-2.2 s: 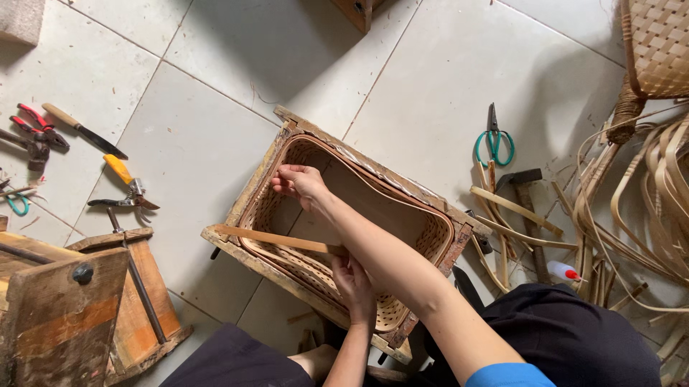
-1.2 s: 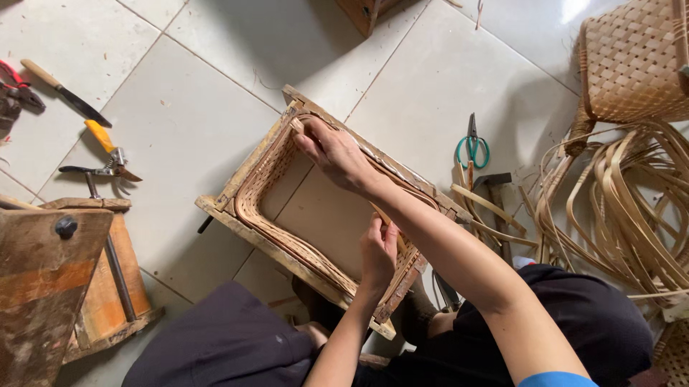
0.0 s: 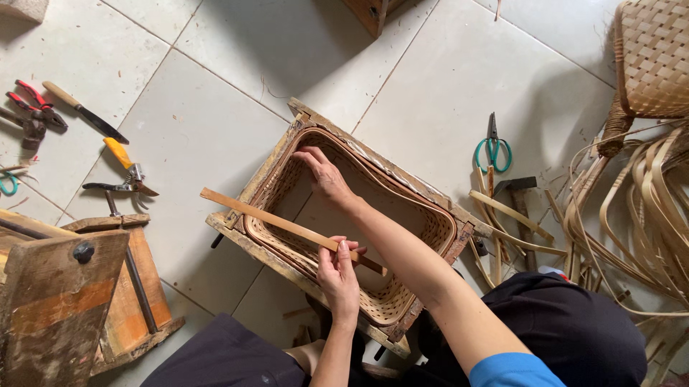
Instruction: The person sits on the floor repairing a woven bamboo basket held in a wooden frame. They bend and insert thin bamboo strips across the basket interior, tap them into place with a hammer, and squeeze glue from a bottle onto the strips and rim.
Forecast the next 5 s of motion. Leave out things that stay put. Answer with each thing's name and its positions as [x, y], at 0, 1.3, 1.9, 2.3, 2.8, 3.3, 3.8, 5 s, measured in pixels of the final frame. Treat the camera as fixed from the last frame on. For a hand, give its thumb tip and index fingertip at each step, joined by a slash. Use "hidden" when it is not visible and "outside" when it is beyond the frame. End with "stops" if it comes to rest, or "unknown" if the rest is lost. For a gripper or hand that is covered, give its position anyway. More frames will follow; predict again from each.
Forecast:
long bamboo strip: [293, 229] [341, 205] hidden hidden hidden [366, 187] stops
left hand: [342, 245]/[345, 239] [395, 234]/[394, 228] [421, 237]/[420, 225] [408, 224]/[397, 204] [401, 225]/[401, 214] [403, 201]/[399, 206] [379, 292]/[381, 278] [399, 299]/[398, 289]
right hand: [315, 179]/[292, 154] [293, 166]/[301, 165] [303, 149]/[321, 144] [317, 166]/[311, 143] [317, 158]/[318, 156] [354, 157]/[343, 133] [493, 190]/[500, 175] [545, 180]/[536, 171]

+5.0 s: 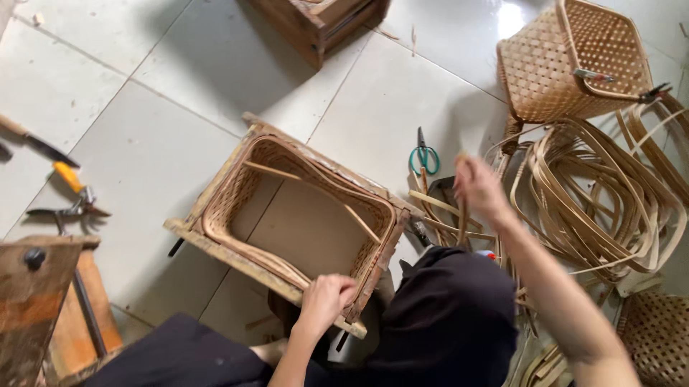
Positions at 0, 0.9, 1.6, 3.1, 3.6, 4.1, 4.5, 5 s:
woven basket in wooden frame: [298, 224] [298, 224] [298, 224] [298, 224] [306, 178] [327, 175] stops
long bamboo strip: [464, 210] [288, 217] [289, 221] [304, 169] stops
left hand: [355, 287]/[354, 280] [357, 254]/[357, 245] [344, 244]/[343, 243] [422, 330]/[447, 312] unknown
right hand: [459, 169]/[452, 164] [249, 189]/[268, 188] [261, 190]/[258, 183] [336, 316]/[326, 289] [360, 247]/[346, 220] [395, 235]/[381, 218] [310, 226]/[307, 223] [308, 227]/[302, 224]

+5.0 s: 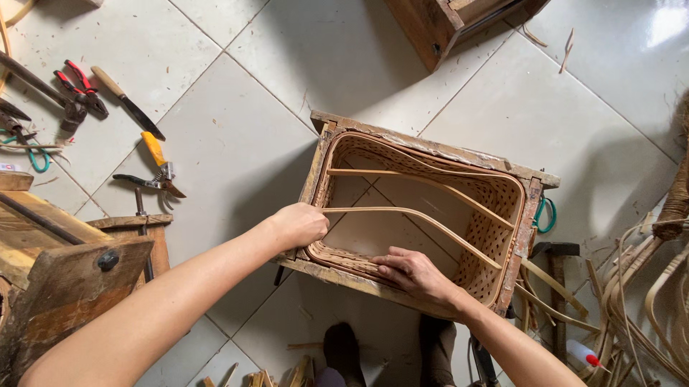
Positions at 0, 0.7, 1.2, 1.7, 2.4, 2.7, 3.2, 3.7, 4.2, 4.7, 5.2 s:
woven basket in wooden frame: [415, 217] [370, 241] [375, 245] stops
short bamboo strip: [554, 286] [554, 286] [554, 286] [554, 286] [554, 286] [539, 270] [499, 279] [518, 268] [536, 270] [536, 270] hidden
hammer with wooden handle: [558, 290] [558, 290] [558, 290] [558, 290] [558, 290] [558, 290] [558, 290] [560, 295] [562, 300] [571, 274] [524, 229]
left hand: [314, 233]/[309, 234] [339, 330]/[348, 288] [414, 336]/[408, 296] [409, 318]/[403, 301] [400, 340]/[405, 304] [405, 337]/[407, 302] [403, 329]/[404, 303] [414, 332]/[402, 297] [379, 195]/[381, 190] [385, 193]/[382, 190] [388, 193]/[383, 191]
right hand: [380, 270]/[373, 259] [520, 271]/[513, 259] [497, 280]/[497, 274] [471, 313]/[473, 306] [512, 290]/[516, 277] [553, 256]/[549, 253] [515, 199]/[499, 194] [532, 191]/[511, 192] [549, 260]/[568, 254] [562, 245]/[573, 234] [512, 197]/[503, 198]

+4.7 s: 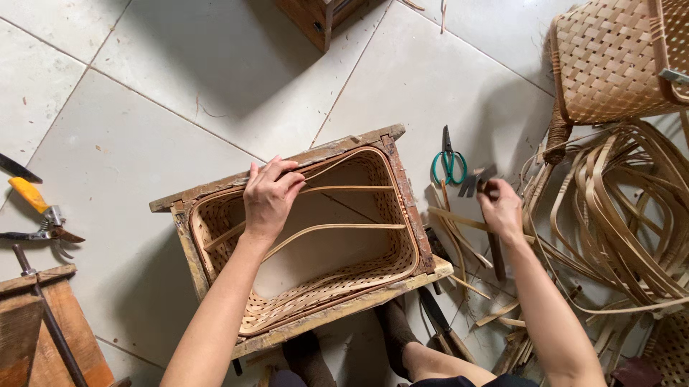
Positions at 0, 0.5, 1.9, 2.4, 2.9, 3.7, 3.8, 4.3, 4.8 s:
short bamboo strip: [463, 220] hidden [440, 213] [427, 215] [371, 222] [367, 224] [367, 225] [364, 228] [361, 227]
hammer with wooden handle: [490, 215] [433, 186] [468, 206] stops
left hand: [303, 183]/[299, 180] [305, 182]/[300, 181] [363, 317]/[355, 284] [363, 313]/[355, 286] [365, 319]/[355, 291] [323, 172]/[320, 166] [323, 170]/[320, 165] [321, 166]/[315, 165] [317, 167]/[312, 167]
right hand: [478, 192]/[485, 179] [419, 158]/[414, 161] [421, 205]/[429, 196] [433, 147]/[414, 146] [353, 158]/[349, 171] [343, 172]/[351, 175] [344, 172]/[352, 175] [349, 171]/[354, 172] [336, 177]/[346, 176]

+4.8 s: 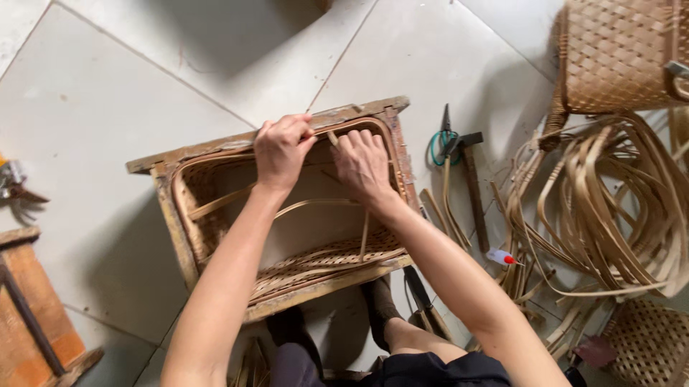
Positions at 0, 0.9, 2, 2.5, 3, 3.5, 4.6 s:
short bamboo strip: hidden [454, 176] [342, 209] [337, 206] [329, 203] stops
short bamboo strip: hidden hidden [433, 213] [433, 213] [433, 213] [435, 204] [311, 217]
left hand: [313, 136]/[308, 136] [331, 295]/[321, 268] [301, 153]/[294, 134] [295, 145]/[288, 143] [290, 146]/[288, 141] [310, 307]/[295, 278] [300, 256]/[283, 234]
right hand: [332, 149]/[343, 149] [454, 174]/[460, 168] [324, 154]/[328, 159] [318, 157]/[321, 160] [330, 158]/[326, 149] [430, 186]/[437, 188] [293, 155]/[294, 158]

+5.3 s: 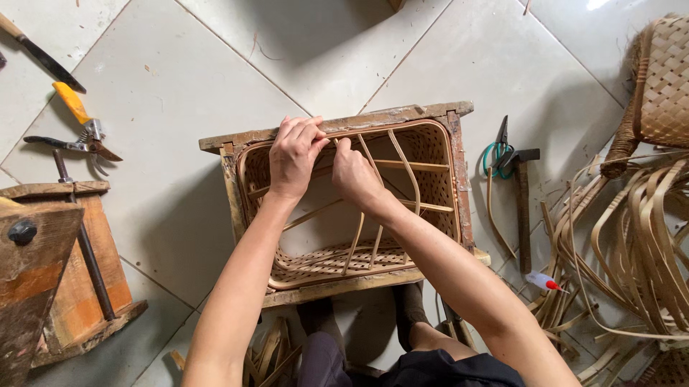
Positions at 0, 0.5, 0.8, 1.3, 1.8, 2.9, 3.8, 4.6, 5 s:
short bamboo strip: [491, 215] [491, 215] [483, 189] [369, 207] [321, 212] [318, 204] stops
hammer with wooden handle: [523, 204] [523, 204] [523, 204] [523, 204] [523, 204] [523, 204] [453, 168] [333, 223] [342, 194]
left hand: [325, 141]/[320, 129] [303, 144]/[303, 139] [300, 146]/[300, 138] [305, 146]/[305, 138] [306, 146]/[308, 136] [272, 167]/[272, 146] [276, 258]/[253, 230] stops
right hand: [341, 158]/[345, 154] [420, 164]/[401, 138] [478, 177]/[490, 172] [363, 137]/[351, 126] [312, 150]/[311, 147] [455, 148]/[450, 135] [444, 165]/[435, 143] [325, 226]/[300, 203] [330, 189]/[307, 168]

